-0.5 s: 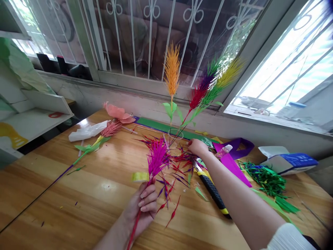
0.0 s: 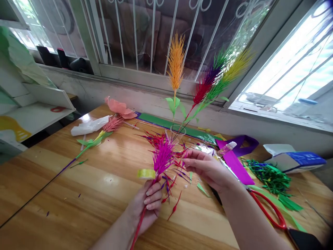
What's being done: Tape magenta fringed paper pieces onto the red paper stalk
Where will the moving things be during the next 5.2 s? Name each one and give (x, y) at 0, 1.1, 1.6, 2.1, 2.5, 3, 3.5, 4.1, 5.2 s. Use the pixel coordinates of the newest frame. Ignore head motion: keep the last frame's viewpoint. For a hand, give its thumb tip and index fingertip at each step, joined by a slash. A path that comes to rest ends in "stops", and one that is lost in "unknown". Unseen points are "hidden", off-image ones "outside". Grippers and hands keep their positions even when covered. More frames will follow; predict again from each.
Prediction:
red paper stalk with magenta fringed head: (160, 167) (160, 168) (161, 167) (163, 172) (165, 177) (161, 173) (164, 173) stops
yellowish tape roll: (147, 174) (148, 174) (150, 177) (161, 193) (171, 199) (172, 196) (172, 196) (170, 194) (172, 195)
magenta fringed paper piece: (182, 160) (162, 167) (161, 168) hidden hidden hidden hidden hidden hidden
left hand: (154, 180)/(160, 180) (156, 180)/(158, 185) (157, 180)/(154, 189) (158, 177)/(161, 189) (160, 181)/(161, 194) (156, 178)/(155, 191) (160, 180)/(159, 192) (163, 179)/(161, 189) (162, 178)/(162, 188)
right hand: (183, 161)/(184, 159) (162, 166)/(162, 167) (163, 166)/(161, 167) (160, 203)/(157, 186) (173, 210)/(174, 194) (175, 206)/(178, 195) (175, 205)/(177, 194) (172, 204)/(174, 193) (176, 198)/(174, 193)

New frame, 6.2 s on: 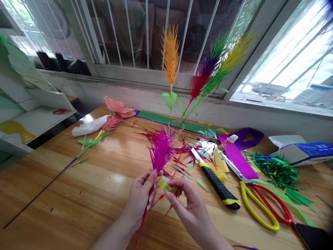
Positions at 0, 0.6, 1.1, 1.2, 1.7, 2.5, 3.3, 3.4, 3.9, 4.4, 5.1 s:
red paper stalk with magenta fringed head: (158, 165) (159, 165) (157, 157) (159, 158) (158, 163) (162, 167) (161, 164) (162, 163) (164, 167) (162, 171) (162, 172)
yellowish tape roll: (166, 185) (165, 184) (153, 177) (151, 175) (143, 170) (148, 173) (151, 174) (150, 174) (158, 186) (164, 190) (168, 192)
magenta fringed paper piece: hidden hidden hidden hidden (204, 153) (190, 163) (162, 168) (161, 168) hidden hidden hidden
left hand: (156, 172)/(156, 183) (158, 173)/(158, 185) (165, 170)/(170, 181) (161, 166)/(170, 172) (150, 176)/(156, 169) (155, 177)/(164, 176) (158, 177)/(157, 183) (159, 176)/(158, 183) (165, 180)/(161, 194) (158, 176)/(162, 191) (156, 179)/(158, 198)
right hand: (169, 193)/(169, 187) (168, 192)/(168, 187) (145, 185)/(142, 191) (141, 176)/(137, 182) (206, 155)/(205, 155) (192, 163)/(193, 163) (161, 169)/(162, 171) (162, 169)/(163, 170) (168, 168)/(172, 154) (166, 201)/(166, 192) (172, 204)/(176, 198)

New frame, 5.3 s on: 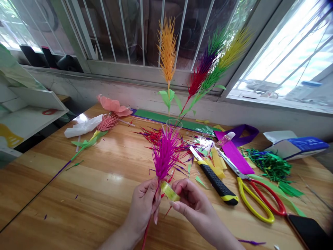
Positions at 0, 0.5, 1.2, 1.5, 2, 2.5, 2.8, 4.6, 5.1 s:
red paper stalk with magenta fringed head: (162, 172) (159, 168) (163, 172) (160, 170) (159, 171) (161, 171) (161, 171) (152, 164) (153, 163)
yellowish tape roll: (170, 192) (167, 191) (169, 192) (167, 191) (166, 192) (168, 187) (167, 190) (156, 183) (149, 189)
left hand: (156, 180)/(158, 198) (156, 176)/(156, 192) (158, 176)/(158, 192) (157, 176)/(156, 185) (157, 177)/(154, 184) (158, 177)/(158, 189) (158, 177)/(156, 186) (149, 171)/(146, 187) unknown
right hand: (173, 202)/(177, 196) (170, 199)/(175, 196) (171, 200)/(175, 196) (169, 199)/(173, 196) (166, 204)/(171, 202) (169, 195)/(174, 195) (169, 197)/(174, 197) (152, 186)/(155, 181) (145, 188)/(146, 191)

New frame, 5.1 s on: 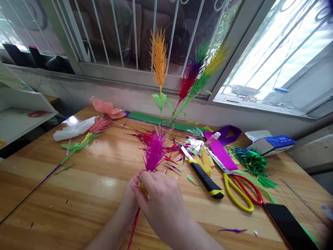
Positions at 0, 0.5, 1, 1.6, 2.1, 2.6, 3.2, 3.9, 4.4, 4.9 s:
red paper stalk with magenta fringed head: (147, 163) (148, 163) (151, 166) stops
yellowish tape roll: (143, 187) (131, 180) (137, 173) stops
black and yellow utility knife: (202, 174) (202, 174) (202, 174) (202, 174) (193, 164) (209, 168) (214, 178) (209, 176) stops
magenta fringed paper piece: hidden hidden hidden hidden hidden hidden hidden (187, 153) (191, 151) (180, 152)
right hand: (138, 186)/(139, 189) (137, 166)/(134, 165) (190, 153)/(193, 156) (183, 150)/(183, 154) (187, 165)/(188, 164) (206, 172)/(207, 165) (202, 160)/(203, 159) (188, 157)/(191, 158) (190, 151)/(194, 150) (180, 153)/(183, 153)

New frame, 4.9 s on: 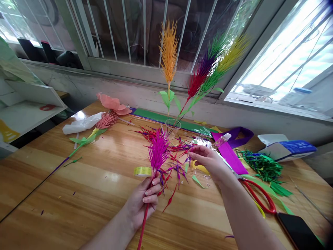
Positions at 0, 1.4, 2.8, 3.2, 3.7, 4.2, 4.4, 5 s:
red paper stalk with magenta fringed head: (156, 165) (157, 165) (153, 154) (156, 166) stops
yellowish tape roll: (143, 172) (144, 171) (143, 174) (166, 183) (166, 181) (165, 181) (165, 181) (167, 184)
magenta fringed paper piece: (187, 152) (158, 166) hidden hidden hidden hidden hidden hidden
left hand: (151, 175)/(154, 176) (153, 175)/(158, 177) (156, 175)/(156, 179) (154, 172)/(155, 184) (152, 171)/(154, 181) (153, 172)/(154, 181) (153, 170)/(155, 184) (153, 173)/(157, 181)
right hand: (187, 153)/(190, 153) (158, 163)/(161, 167) (146, 179)/(136, 165) (165, 181)/(167, 176) (162, 182)/(158, 174) (162, 182)/(157, 175) (162, 181)/(157, 176) (162, 184)/(163, 177)

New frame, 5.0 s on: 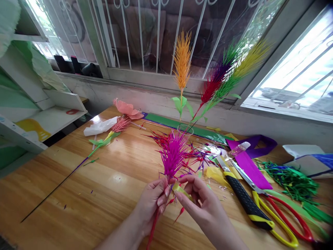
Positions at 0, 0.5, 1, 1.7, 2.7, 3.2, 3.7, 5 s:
red paper stalk with magenta fringed head: (170, 172) (169, 174) (167, 172) (169, 174) hidden (160, 194) (159, 196) (170, 189)
yellowish tape roll: (181, 192) (179, 192) (179, 194) (179, 193) hidden (144, 208) (139, 210) (150, 202)
magenta fringed paper piece: hidden hidden hidden hidden hidden (192, 180) hidden (180, 202)
left hand: (167, 179)/(170, 188) (167, 177)/(168, 186) (160, 173)/(166, 183) (166, 175)/(169, 186) unknown
right hand: (177, 192)/(177, 185) (178, 192)/(179, 184) (177, 196)/(179, 187) (180, 197)/(182, 190) (154, 247)/(139, 238) (196, 183)/(199, 187) unknown

